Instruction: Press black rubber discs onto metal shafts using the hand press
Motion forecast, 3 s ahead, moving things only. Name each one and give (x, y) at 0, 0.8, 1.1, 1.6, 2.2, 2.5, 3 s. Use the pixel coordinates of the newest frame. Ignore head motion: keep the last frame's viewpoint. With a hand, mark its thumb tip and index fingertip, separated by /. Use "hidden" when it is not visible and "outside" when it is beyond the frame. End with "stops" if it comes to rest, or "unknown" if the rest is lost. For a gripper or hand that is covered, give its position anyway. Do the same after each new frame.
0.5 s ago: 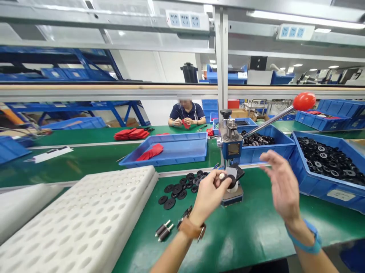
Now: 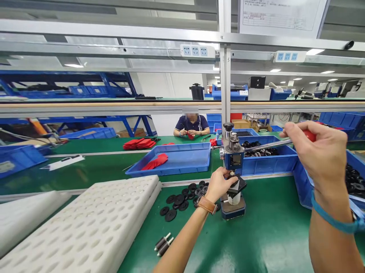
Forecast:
metal press lever with red knob: (277, 143) (273, 176) (270, 174) (267, 176) (266, 180) (266, 181) (264, 182)
right hand: (287, 124)/(283, 135) (283, 184)/(286, 193) (279, 185)/(280, 185) (275, 193)/(274, 189) stops

